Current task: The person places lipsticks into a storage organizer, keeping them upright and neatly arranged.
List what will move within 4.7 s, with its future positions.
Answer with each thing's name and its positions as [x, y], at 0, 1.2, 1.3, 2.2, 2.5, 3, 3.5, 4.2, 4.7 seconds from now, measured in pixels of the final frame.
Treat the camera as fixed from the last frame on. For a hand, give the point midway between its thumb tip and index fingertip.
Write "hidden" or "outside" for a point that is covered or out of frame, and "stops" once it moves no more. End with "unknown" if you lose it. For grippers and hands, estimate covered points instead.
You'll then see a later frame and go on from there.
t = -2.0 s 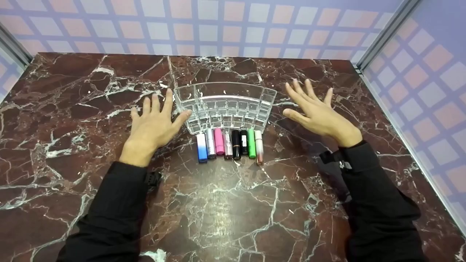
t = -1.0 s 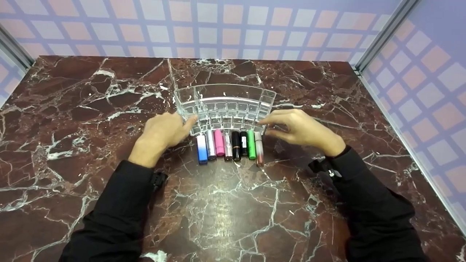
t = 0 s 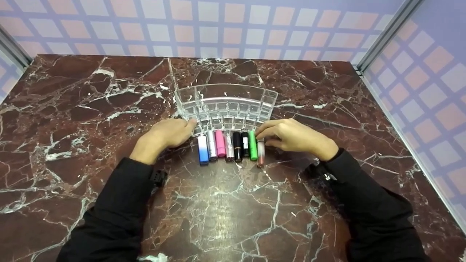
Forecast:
white and red gradient lipstick: [261, 150] [265, 152] [266, 151] [271, 150] [271, 147] [263, 123] [247, 110] [239, 112] [236, 109]
left hand: [191, 118] [190, 118] [190, 119] [190, 119] [190, 120] [193, 112] [221, 117] [224, 116] [220, 111]
right hand: [259, 140] [264, 142] [264, 143] [269, 144] [270, 140] [263, 117] [250, 106] [244, 110] [245, 109]

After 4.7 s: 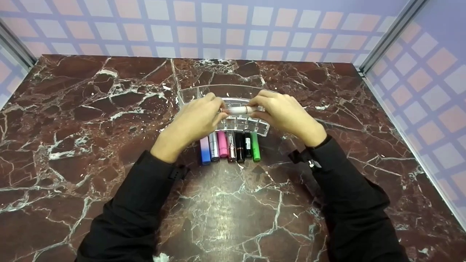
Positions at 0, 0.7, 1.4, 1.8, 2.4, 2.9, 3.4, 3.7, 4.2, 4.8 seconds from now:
white and red gradient lipstick: [239, 110] [238, 108] [238, 108] [241, 112] [243, 117] [245, 118] [245, 118] [245, 118] [245, 118] [246, 114]
left hand: [222, 111] [220, 114] [222, 119] [230, 128] [236, 137] [240, 138] [240, 137] [240, 136] stops
right hand: [248, 110] [248, 104] [246, 102] [245, 101] [243, 103] [242, 102] [241, 100] [240, 100] [240, 100] [242, 96]

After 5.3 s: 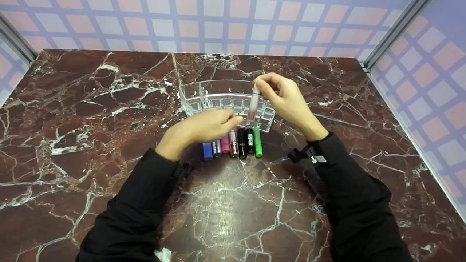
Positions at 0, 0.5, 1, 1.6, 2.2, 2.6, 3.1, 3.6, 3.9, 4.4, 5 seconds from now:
white and red gradient lipstick: [255, 101] [264, 91] [271, 90] [271, 96] [272, 100] stops
left hand: [235, 122] [212, 114] [196, 116] [187, 112] stops
right hand: [253, 83] [264, 74] [269, 76] [267, 83] [270, 86] [270, 85] [269, 86] [273, 89] [272, 99] [271, 111] [270, 122]

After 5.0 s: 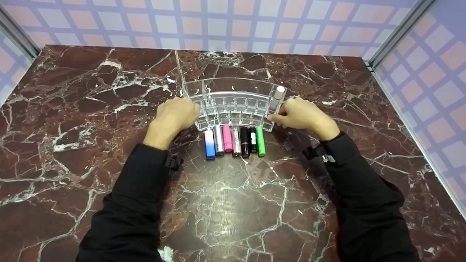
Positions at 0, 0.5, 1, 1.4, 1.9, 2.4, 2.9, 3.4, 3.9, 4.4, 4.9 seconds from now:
left hand: [190, 109] [191, 109] [190, 109] [189, 108] [202, 122] [201, 134] stops

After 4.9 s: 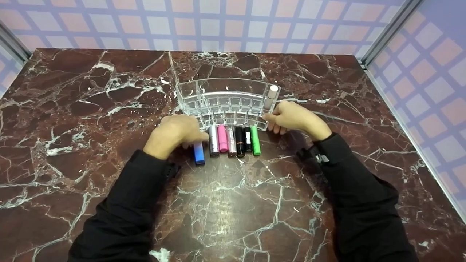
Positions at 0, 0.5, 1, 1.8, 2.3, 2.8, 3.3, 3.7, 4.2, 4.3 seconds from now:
blue and pale pink gradient lipstick: [198, 149] [204, 140] [215, 126] [224, 106] [229, 107] [232, 106] [233, 107] stops
left hand: [195, 138] [198, 127] [206, 113] [212, 96] [221, 97] [226, 96] [225, 90] [225, 89] [229, 90] [230, 91]
right hand: [265, 121] [265, 121] [265, 121] [244, 118] [234, 116] [236, 120] [235, 120] [235, 122] [235, 127] [235, 127]

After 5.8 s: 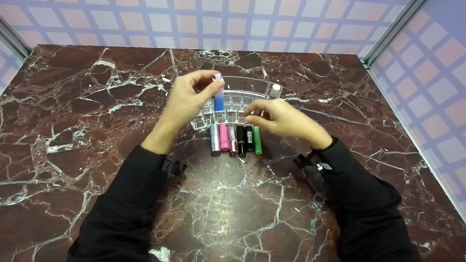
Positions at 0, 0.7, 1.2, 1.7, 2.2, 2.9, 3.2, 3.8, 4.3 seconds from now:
blue and pale pink gradient lipstick: [218, 95] [199, 88] [197, 92] [194, 95] [194, 97] [194, 101] stops
left hand: [218, 78] [201, 74] [199, 81] [198, 83] [195, 85] stops
right hand: [243, 117] [261, 122] stops

